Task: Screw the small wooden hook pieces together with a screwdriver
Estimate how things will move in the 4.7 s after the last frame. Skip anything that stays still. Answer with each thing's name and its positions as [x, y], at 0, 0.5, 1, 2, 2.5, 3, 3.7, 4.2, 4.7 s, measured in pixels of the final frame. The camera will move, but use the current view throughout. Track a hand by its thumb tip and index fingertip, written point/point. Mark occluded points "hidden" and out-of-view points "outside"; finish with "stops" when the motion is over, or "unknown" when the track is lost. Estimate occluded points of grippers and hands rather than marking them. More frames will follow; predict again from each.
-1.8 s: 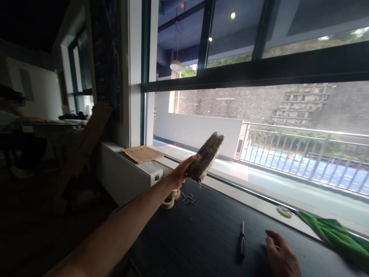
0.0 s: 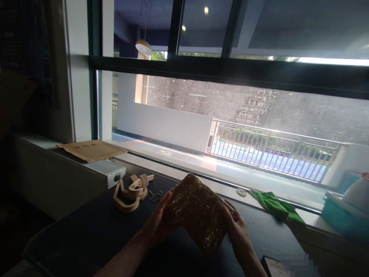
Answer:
tape-wrapped brown block: [198, 212] [203, 219] [204, 219] [202, 223] [197, 237] [182, 247] [186, 244] [174, 221] [174, 221]
left hand: [174, 193]/[184, 193] [181, 201]/[187, 201] [180, 202]/[187, 201] [182, 202]/[188, 199] [174, 221]/[173, 229] [170, 243]/[169, 221] [188, 267]/[179, 218] [144, 187]/[143, 182] [138, 181]/[137, 178]
right hand: [225, 205]/[224, 199] [231, 205]/[225, 204] [232, 204]/[225, 204] [228, 205]/[221, 209] [216, 216]/[215, 216] [209, 231]/[206, 227] [199, 232]/[199, 217] unknown

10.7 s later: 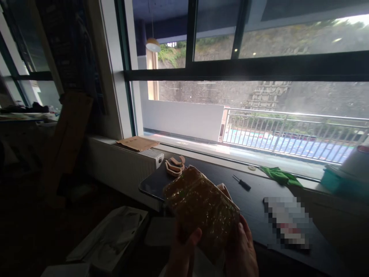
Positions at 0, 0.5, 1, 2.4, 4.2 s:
tape-wrapped brown block: [202, 212] [206, 237] [209, 249] [196, 249] [214, 194]
wooden hook with screw holes: [225, 192] [229, 200] [222, 213] [245, 221] hidden
left hand: [201, 230]/[192, 209] [175, 229]/[173, 209] [177, 230]/[183, 217] [155, 240]/[163, 223] [220, 223]/[209, 193]
right hand: [243, 221]/[239, 215] [244, 224]/[242, 218] [245, 231]/[241, 227] [260, 244]/[254, 233] unknown

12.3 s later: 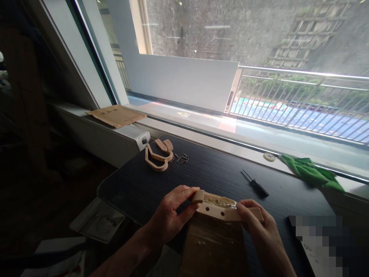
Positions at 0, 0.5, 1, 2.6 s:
tape-wrapped brown block: [214, 240] [216, 221] [215, 226] [217, 254]
wooden hook with screw holes: [224, 212] [222, 246] [224, 210] [224, 210]
left hand: [197, 204]/[203, 192] [191, 250]/[199, 223] [193, 207]/[200, 191] [186, 238]/[206, 241]

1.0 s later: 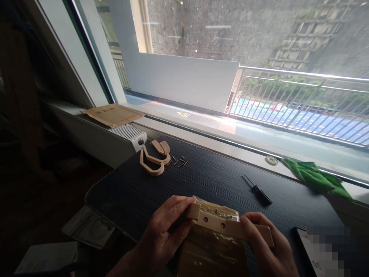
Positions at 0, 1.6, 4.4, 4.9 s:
tape-wrapped brown block: [213, 246] outside hidden [211, 206]
wooden hook with screw holes: [225, 225] [224, 223] hidden [218, 203]
left hand: [189, 220]/[197, 202] [180, 260]/[203, 264] unknown

